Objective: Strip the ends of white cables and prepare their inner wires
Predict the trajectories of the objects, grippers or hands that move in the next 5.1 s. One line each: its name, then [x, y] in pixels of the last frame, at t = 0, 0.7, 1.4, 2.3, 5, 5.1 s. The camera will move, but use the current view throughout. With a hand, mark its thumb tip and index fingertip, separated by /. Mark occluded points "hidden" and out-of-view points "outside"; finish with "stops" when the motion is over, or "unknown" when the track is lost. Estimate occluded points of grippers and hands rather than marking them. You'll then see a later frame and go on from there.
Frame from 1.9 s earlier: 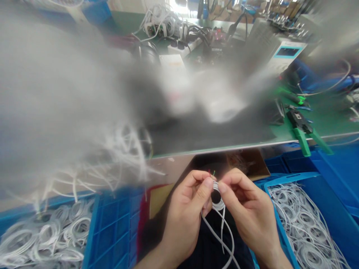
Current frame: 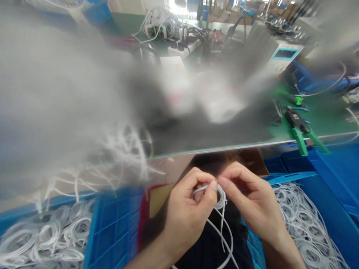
coiled white cable: [221, 203] [222, 204] [227, 202] [228, 200] [258, 186] [252, 191]
left hand: [212, 183]/[215, 192] [212, 185]/[215, 193] [223, 183]/[225, 193] [227, 177]/[226, 188] [274, 164]/[259, 164] [270, 161]/[259, 164]
right hand: [221, 179]/[222, 187] [220, 180]/[221, 187] [228, 179]/[231, 186] [229, 176]/[231, 184] [284, 158]/[277, 165] [295, 154]/[286, 160]

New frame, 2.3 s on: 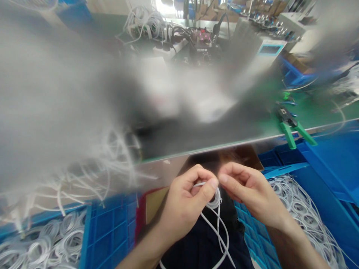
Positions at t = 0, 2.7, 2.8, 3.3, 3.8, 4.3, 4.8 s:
coiled white cable: [217, 202] [248, 184] [243, 190] [239, 189] [240, 189] [245, 192] [245, 197]
green-handled crimping tool: [290, 125] [290, 125] [290, 125] [290, 125] [297, 162] [278, 165] [277, 164]
left hand: [215, 178]/[215, 189] [263, 160]/[249, 161] [259, 158]/[249, 161] [260, 154]/[257, 160] [264, 157]/[261, 163] [269, 162]/[269, 169] [268, 165]/[269, 172]
right hand: [217, 177]/[220, 185] [272, 154]/[267, 161] [283, 149]/[275, 156] [282, 132]/[293, 128] [291, 183]/[278, 167] [266, 191]/[265, 184] [265, 185]/[266, 180]

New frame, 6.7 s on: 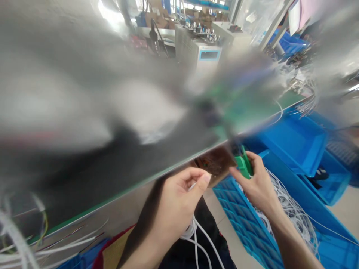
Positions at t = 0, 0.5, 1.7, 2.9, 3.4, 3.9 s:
coiled white cable: [191, 232] [161, 250] [135, 260] [145, 268] stops
green-handled crimping tool: [240, 157] hidden [232, 126] stops
left hand: [209, 174]/[210, 181] [157, 192]/[163, 195] [127, 207]/[137, 208] [145, 220]/[152, 228] [148, 222]/[153, 232] [147, 224]/[154, 232]

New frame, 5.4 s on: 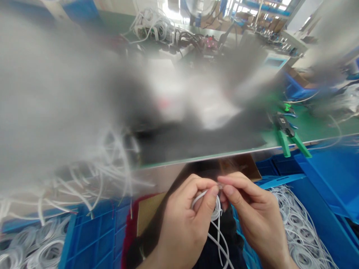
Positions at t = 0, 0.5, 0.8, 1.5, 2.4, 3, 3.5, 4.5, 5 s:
coiled white cable: [217, 214] [213, 229] [210, 229] [203, 217] [187, 243] [183, 245] [171, 202] [169, 210] [168, 210]
clear connector plug: [220, 186] [220, 199] [216, 200] [204, 190] [181, 186] [178, 189] [170, 187] [145, 136] [145, 136]
left hand: [214, 189]/[220, 198] [210, 203]/[220, 202] [211, 203]/[218, 201] [200, 194]/[194, 198] [173, 180]/[180, 182] [171, 184]/[178, 189] [160, 186]/[166, 178] [161, 188]/[173, 193] [158, 187]/[170, 192]
right hand: [223, 188]/[219, 184] [222, 201]/[217, 198] [219, 203]/[215, 200] [208, 191]/[207, 173] [180, 206]/[188, 222] [179, 207]/[186, 221] [173, 204]/[175, 216] [145, 144]/[145, 149] [146, 142]/[146, 149]

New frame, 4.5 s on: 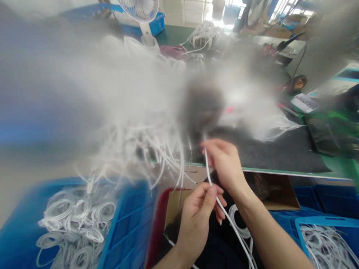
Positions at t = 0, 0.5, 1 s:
left hand: [214, 187]/[222, 195] [213, 185]/[220, 193] [213, 182]/[220, 185]

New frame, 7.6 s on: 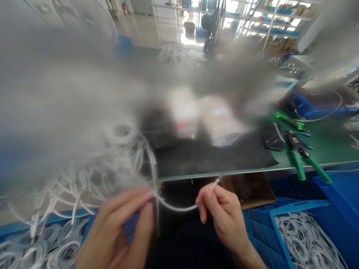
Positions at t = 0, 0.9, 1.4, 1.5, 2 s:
coiled white cable: [163, 200] [155, 194] [154, 199] [154, 201] [155, 206]
left hand: [151, 205]/[151, 189] [196, 185]/[202, 186] [187, 190]/[195, 191] [188, 194]/[196, 196] [193, 199]/[200, 196]
right hand: [203, 188]/[196, 206] [190, 201]/[189, 216] [208, 189]/[205, 184] [202, 188]/[198, 182] [199, 190]/[199, 190]

